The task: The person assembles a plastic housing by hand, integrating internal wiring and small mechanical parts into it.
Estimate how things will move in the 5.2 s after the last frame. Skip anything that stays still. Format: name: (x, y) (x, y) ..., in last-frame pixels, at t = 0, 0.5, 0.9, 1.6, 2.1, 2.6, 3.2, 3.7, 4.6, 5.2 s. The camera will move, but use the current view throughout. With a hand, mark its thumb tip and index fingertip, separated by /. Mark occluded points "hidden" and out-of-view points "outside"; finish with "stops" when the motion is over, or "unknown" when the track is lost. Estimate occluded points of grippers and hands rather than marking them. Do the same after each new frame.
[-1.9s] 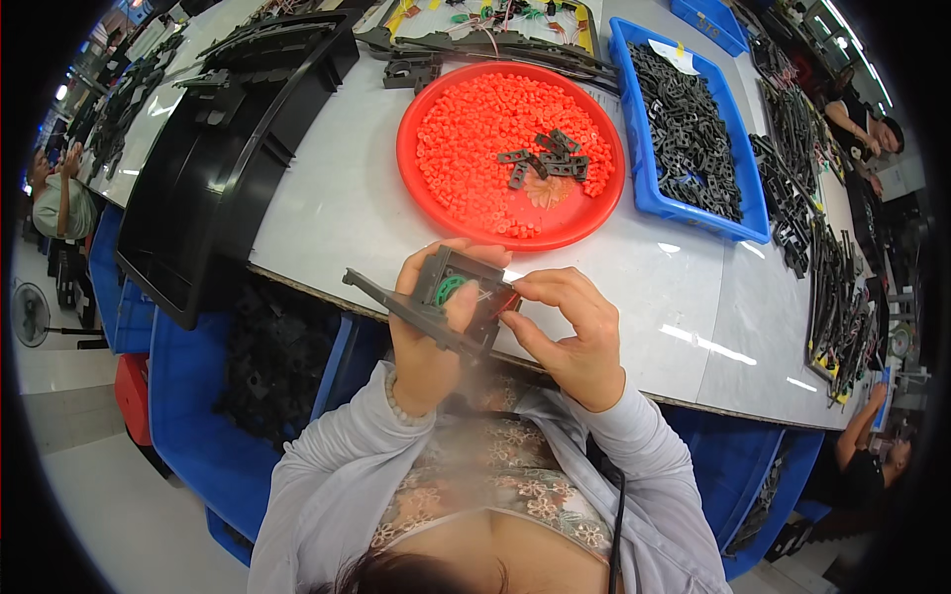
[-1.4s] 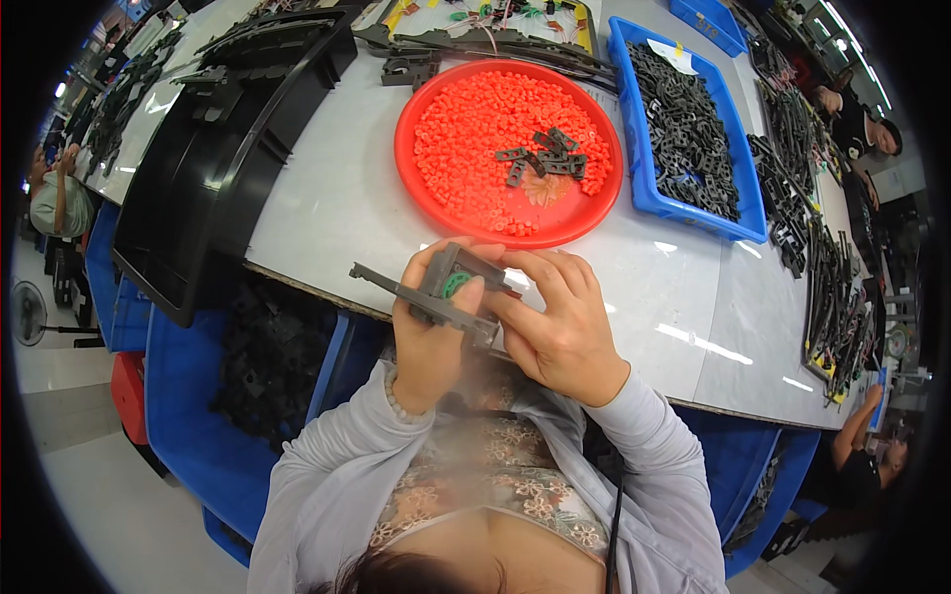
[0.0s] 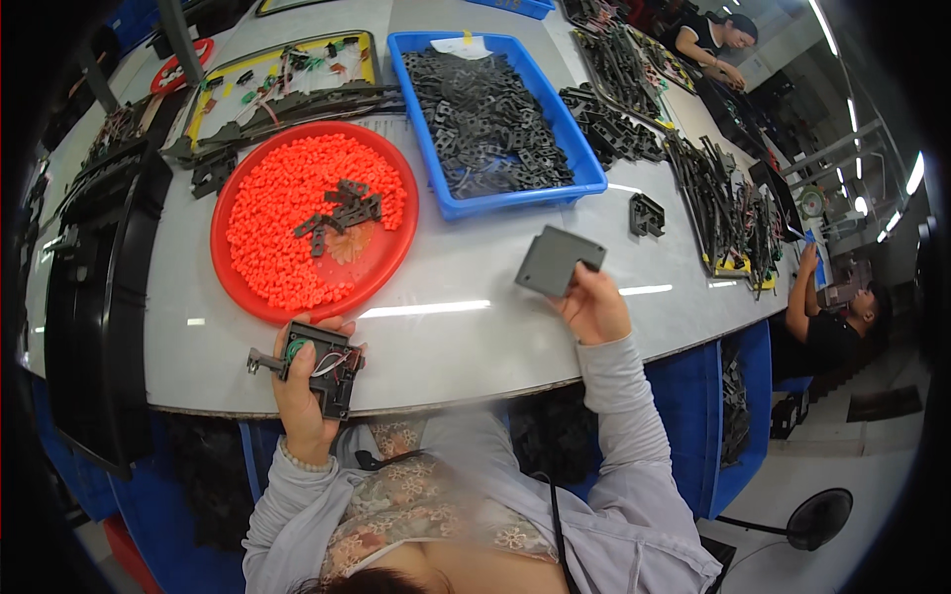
grey housing with rail and green circuit board: (316, 370) (320, 371) (316, 373) (306, 376) (306, 380) (286, 379) (274, 376) (268, 375) (263, 377) (255, 377)
grey plastic housing cover: (559, 263) (493, 293) (473, 298) (361, 364) (365, 375) (340, 379) (329, 376) (311, 373) (297, 379) (297, 373)
right hand: (579, 269)/(566, 252) (539, 308)/(541, 280) (474, 322)/(460, 273) (361, 396)/(335, 330) (356, 406)/(328, 342) (358, 440)/(313, 333) (359, 444)/(317, 330) (348, 443)/(322, 332) (335, 449)/(310, 335) (334, 438)/(306, 332)

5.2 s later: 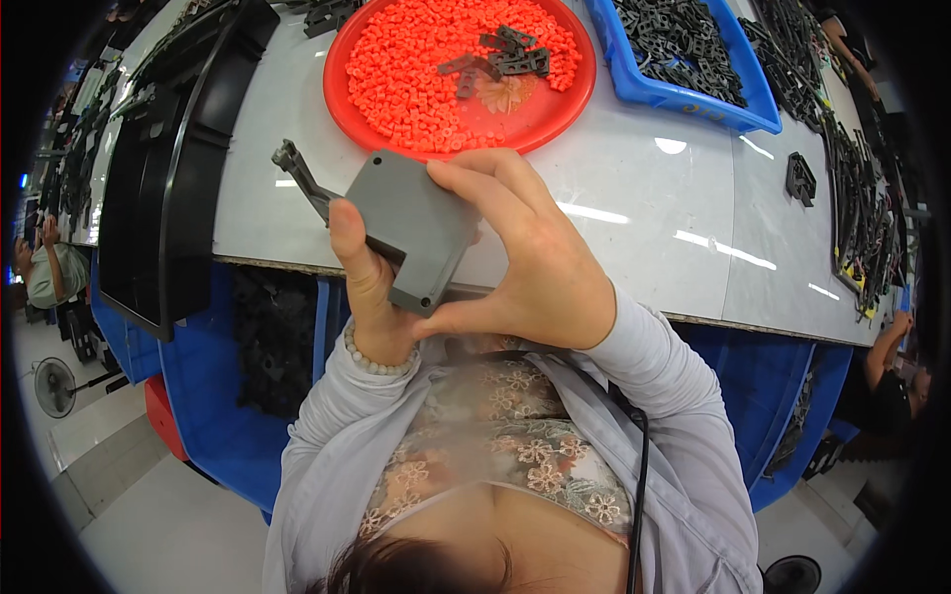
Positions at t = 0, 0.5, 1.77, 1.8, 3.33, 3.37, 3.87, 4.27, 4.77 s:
grey housing with rail and green circuit board: (354, 220) (344, 210) (425, 230) (426, 231) (380, 226) (380, 227) (378, 228) (379, 221) (374, 217)
grey plastic housing cover: (413, 223) (416, 218) (483, 234) (485, 234) (392, 218) (392, 218) (390, 221) (391, 214) (391, 210)
left hand: (308, 201)/(423, 175) (332, 200)/(404, 168) (424, 312)/(424, 167) (427, 309)/(425, 168) (256, 237)/(410, 176) (252, 233)/(408, 174) (257, 232)/(394, 168) (275, 211)/(396, 163) (305, 211)/(367, 137)
right hand: (441, 314)/(443, 168) (442, 310)/(440, 167) (477, 284)/(466, 185) (478, 284)/(467, 185) (411, 319)/(446, 158) (414, 318)/(447, 158) (413, 319)/(444, 164) (416, 314)/(443, 157) (426, 295)/(463, 151)

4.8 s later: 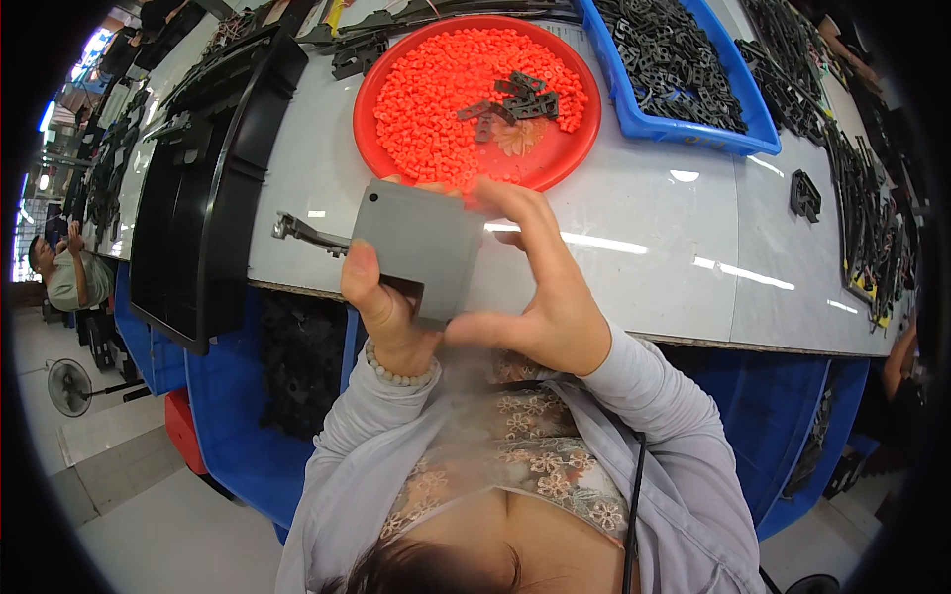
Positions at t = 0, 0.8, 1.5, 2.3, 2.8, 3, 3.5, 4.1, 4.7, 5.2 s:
grey housing with rail and green circuit board: (404, 252) (410, 232) (410, 160) (201, 135) (176, 153) (188, 146) stops
grey plastic housing cover: (419, 247) (435, 237) (440, 158) (214, 138) (185, 156) (192, 152) stops
left hand: (346, 246)/(397, 181) (371, 245)/(439, 195) (362, 181)/(401, 129) (230, 142)/(198, 142) (197, 165)/(159, 165) (225, 274)/(222, 238) (427, 422)/(450, 422) (491, 376)/(501, 362) (486, 367)/(485, 344) (518, 354)/(508, 343)
right hand: (450, 320)/(480, 195) (437, 298)/(466, 193) (447, 237)/(469, 116) (500, 196)/(498, 135) (521, 236)/(508, 211) (608, 327)/(574, 322) (589, 405)/(565, 385) (546, 380)/(523, 368) (526, 389)/(501, 371) (531, 404)/(505, 396)

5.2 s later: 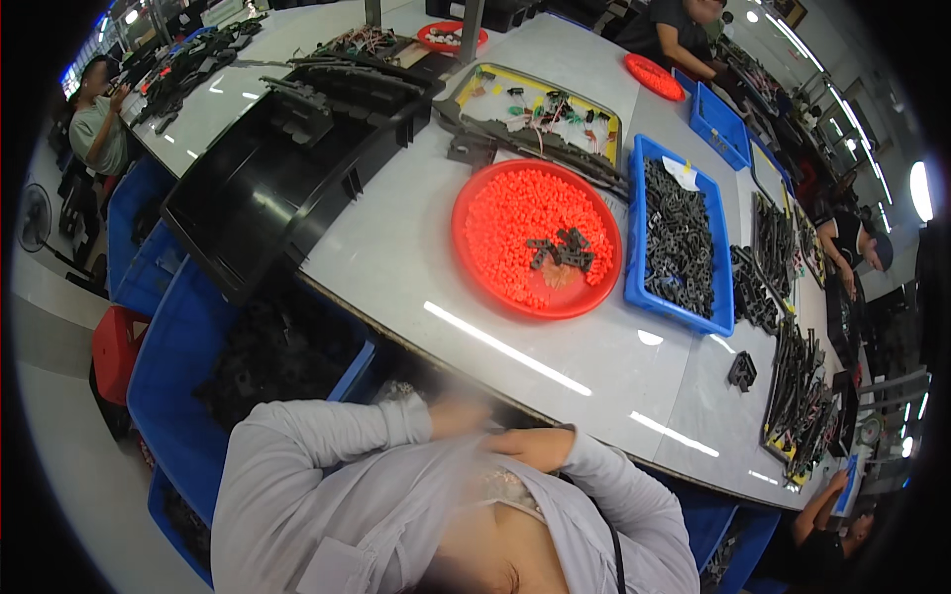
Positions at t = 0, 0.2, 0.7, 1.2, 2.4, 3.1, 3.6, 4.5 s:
open grey housing shell: (471, 151) (471, 151) (471, 151) (471, 151) (470, 262) (520, 296) (460, 268) (522, 346)
long grey rail with wiring: (501, 135) (501, 135) (484, 136) (558, 61) (617, 268) (563, 289) (584, 297) (544, 349)
left hand: (482, 432)/(475, 421) (459, 430)/(474, 416) (446, 398)/(464, 380) (337, 340)/(344, 332) (465, 285)/(484, 234) (510, 315)/(534, 262) (512, 319)/(483, 223) (541, 397)/(541, 323)
right hand: (494, 466)/(471, 457) (566, 401)/(542, 376) (495, 156)/(502, 125) (568, 66)/(568, 67) (633, 288)/(617, 279) (571, 313)/(562, 297) (588, 323)/(579, 307) (563, 369)/(567, 349)

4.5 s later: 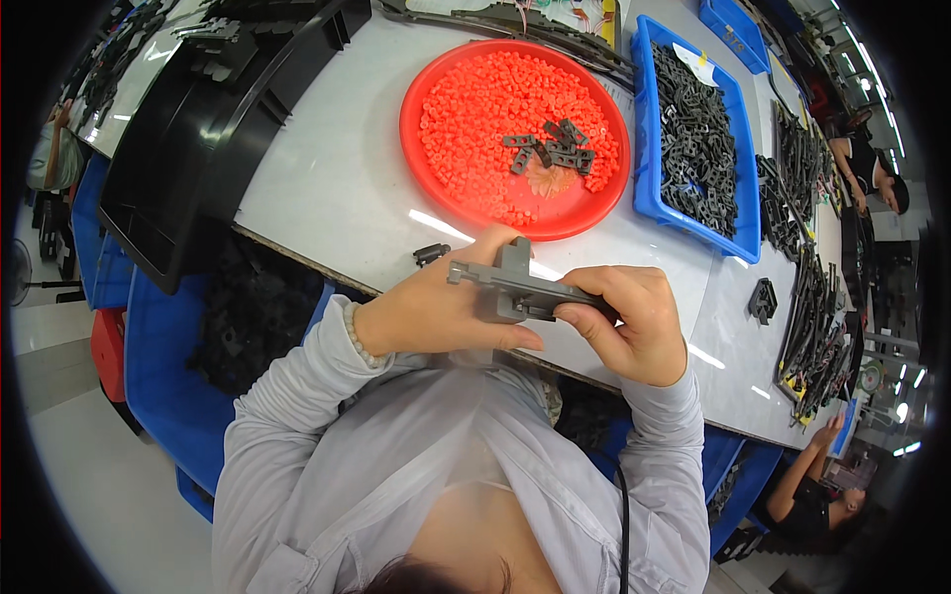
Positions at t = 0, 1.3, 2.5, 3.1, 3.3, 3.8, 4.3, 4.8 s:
open grey housing shell: (505, 282) (439, 283) (437, 269) stops
long grey rail with wiring: (532, 291) (424, 215) (413, 199) stops
small dark plastic bracket: hidden (541, 151) (531, 199) stops
small orange peg: hidden hidden (519, 143) (537, 193) (537, 194) stops
small orange peg: hidden hidden hidden hidden hidden hidden (516, 154) (521, 194)
left hand: (531, 354)/(529, 252) (427, 299)/(491, 235) (407, 230)/(473, 228) stops
right hand: (559, 317)/(564, 291) (568, 156)/(556, 144) (530, 150)/(524, 142) (550, 201)/(546, 190) (552, 203)/(546, 191) (547, 205)/(539, 191) (532, 162)/(524, 150) (538, 197)/(534, 184)

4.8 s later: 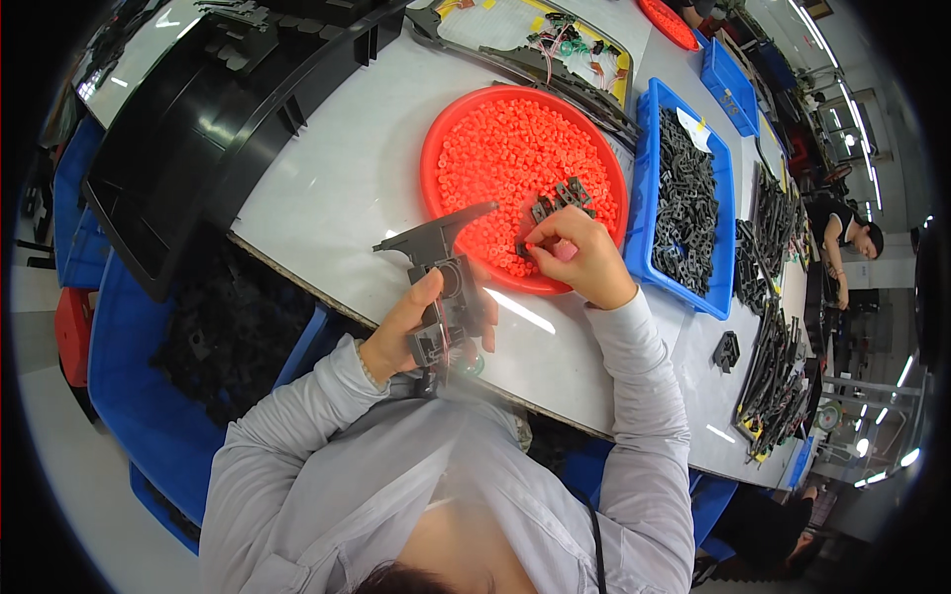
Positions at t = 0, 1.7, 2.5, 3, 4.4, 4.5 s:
open grey housing shell: (446, 306) (469, 303) (466, 296) stops
long grey rail with wiring: (431, 238) (455, 319) (466, 311) (411, 228) (427, 294) (427, 294)
small dark plastic bracket: (529, 249) hidden hidden (493, 303) (521, 314) (521, 314)
small orange peg: (533, 249) hidden hidden (495, 304) (522, 316) (521, 316)
small orange peg: (525, 244) hidden hidden (487, 300) (517, 309) (517, 309)
left hand: (421, 264)/(485, 276) (476, 392)/(507, 235) (485, 374)/(505, 248) (470, 304)/(503, 208) (476, 311)/(492, 213) (479, 317)/(492, 215)
right hand: (540, 249)/(538, 236) (543, 351)/(524, 332) (515, 339)/(505, 318) (501, 347)/(506, 293) (512, 330)/(529, 299) (513, 329)/(528, 299)

